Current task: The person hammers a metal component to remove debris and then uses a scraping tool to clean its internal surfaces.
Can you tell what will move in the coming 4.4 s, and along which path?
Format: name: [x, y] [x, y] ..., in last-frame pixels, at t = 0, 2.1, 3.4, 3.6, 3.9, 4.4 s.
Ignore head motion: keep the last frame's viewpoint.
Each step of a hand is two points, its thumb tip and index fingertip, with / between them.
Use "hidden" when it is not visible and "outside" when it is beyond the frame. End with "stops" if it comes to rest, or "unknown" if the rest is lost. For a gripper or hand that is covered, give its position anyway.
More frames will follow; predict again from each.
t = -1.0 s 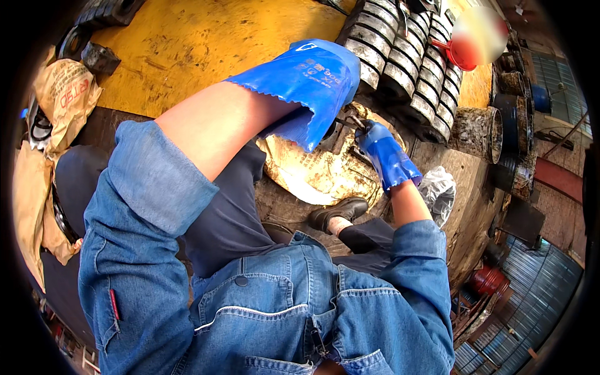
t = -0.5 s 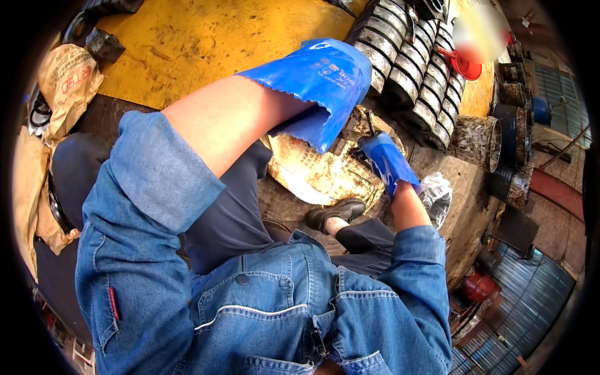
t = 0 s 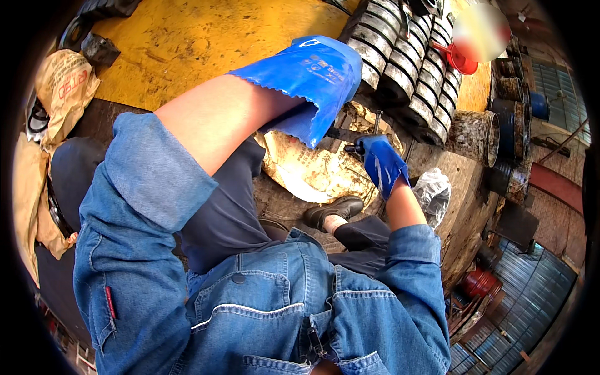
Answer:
T-handled metal scraper: [349, 136] [341, 168] [304, 151] [303, 139] [304, 122] [315, 120]
left hand: [339, 86]/[331, 78] [323, 76]/[310, 67] [320, 80]/[310, 71] [321, 79]/[310, 69] [319, 75]/[304, 63] [316, 75]/[303, 66]
right hand: [365, 148]/[361, 146] [346, 187]/[351, 179] [318, 170]/[320, 163] [307, 158]/[313, 158] [308, 147]/[310, 136] [312, 143]/[318, 132]

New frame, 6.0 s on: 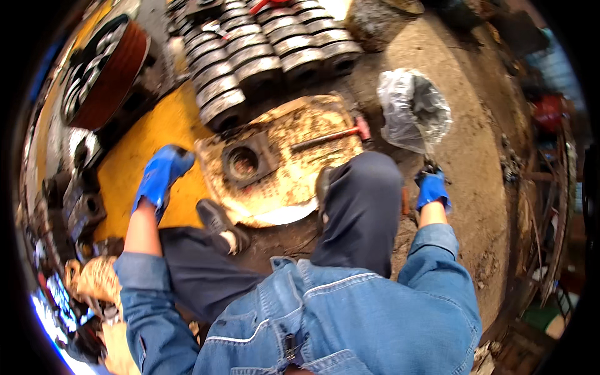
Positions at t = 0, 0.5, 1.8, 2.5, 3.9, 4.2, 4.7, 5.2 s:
square metal bearing housing: [247, 161] [247, 161] [251, 153] [245, 153] [113, 218] [108, 233] [109, 224] [109, 224]
T-handled metal scraper: [427, 157] [429, 109] [325, 134] stops
left hand: [194, 153]/[189, 157] [192, 150]/[191, 152] [227, 161]/[233, 161] [231, 146]/[237, 158] [114, 220]/[114, 222] [127, 237]/[127, 238] [145, 217]/[148, 216] [117, 155]/[118, 150]
right hand: [437, 162]/[437, 165] [445, 130]/[439, 123] [350, 112]/[350, 111] [271, 165]/[270, 161] [118, 194]/[119, 194] [176, 154]/[181, 150] [275, 75]/[271, 72] [334, 58]/[326, 48]

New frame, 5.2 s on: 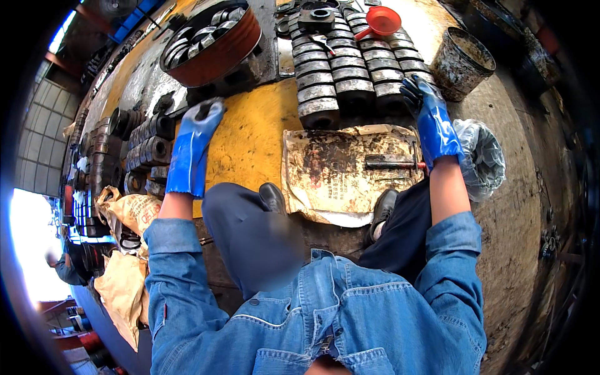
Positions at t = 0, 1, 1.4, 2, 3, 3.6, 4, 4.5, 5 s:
round-topped metal bearing housing: [319, 113] [319, 119] [322, 122] [322, 133] [319, 142] [314, 125] stops
T-handled metal scraper: [391, 158] [391, 158] [391, 158] [391, 158] [391, 158] [391, 158] [391, 158] [382, 156] [334, 124]
left hand: [219, 107]/[219, 105] [308, 113]/[306, 102] [312, 115]/[308, 107] [324, 127]/[322, 124] [314, 127]/[312, 125] [290, 87]/[290, 86] [309, 131]/[310, 125] [296, 135]/[292, 129] [313, 137]/[317, 111]
right hand: [413, 89]/[408, 81] [330, 126]/[326, 130] [330, 122]/[320, 127] [311, 145]/[311, 142] [303, 144]/[302, 145] [328, 139]/[328, 140] [414, 170]/[421, 168] [409, 160]/[417, 159] [351, 130]/[355, 124]

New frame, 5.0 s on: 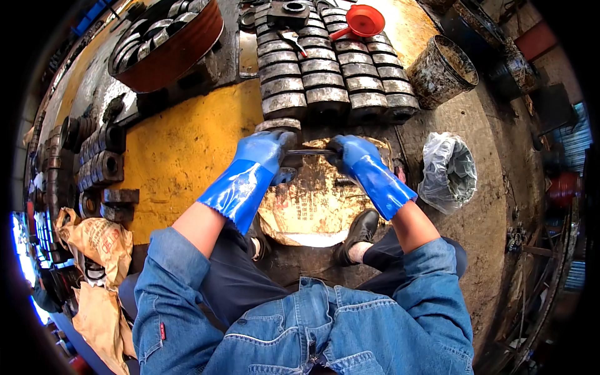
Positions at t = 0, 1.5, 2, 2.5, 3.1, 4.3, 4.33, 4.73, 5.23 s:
T-handled metal scraper: [309, 151] [280, 131] [281, 132] [284, 138] [289, 136] [285, 141] [284, 141] [285, 141] [283, 149]
red hammer with black grip: [397, 172] [377, 166] [386, 141] [343, 156] [311, 154] [316, 157] [311, 160] [312, 156] [304, 166]
left hand: [284, 166]/[290, 135] [258, 146]/[260, 142] [255, 150]/[265, 136] [257, 148]/[266, 139] [270, 146]/[274, 132] [264, 156]/[266, 142] [264, 155]/[266, 142] [258, 157]/[265, 143] [257, 158]/[264, 148]
right hand: [328, 156]/[331, 148] [372, 155]/[373, 160] [358, 159]/[354, 158] [321, 174]/[321, 178] [311, 167]/[309, 176] [312, 171]/[310, 181] [308, 176]/[311, 184] [306, 169]/[302, 177] [305, 181]/[306, 188]

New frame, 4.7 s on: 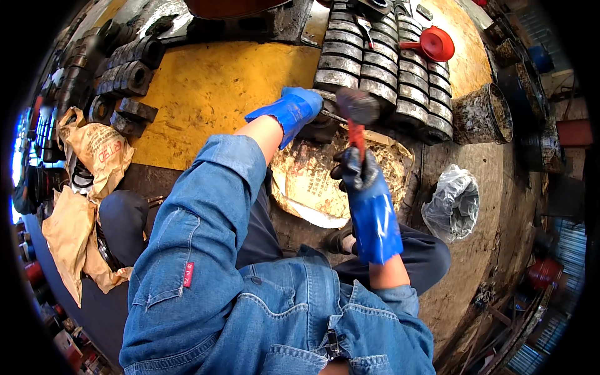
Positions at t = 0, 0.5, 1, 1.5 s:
T-handled metal scraper: [327, 113] [322, 120] [317, 120] [327, 110]
red hammer with black grip: [356, 136] [342, 143] [338, 142] [388, 159]
right hand: [350, 144]/[339, 151] [340, 156]/[334, 163] [337, 155]/[333, 166] [380, 161]/[373, 169]

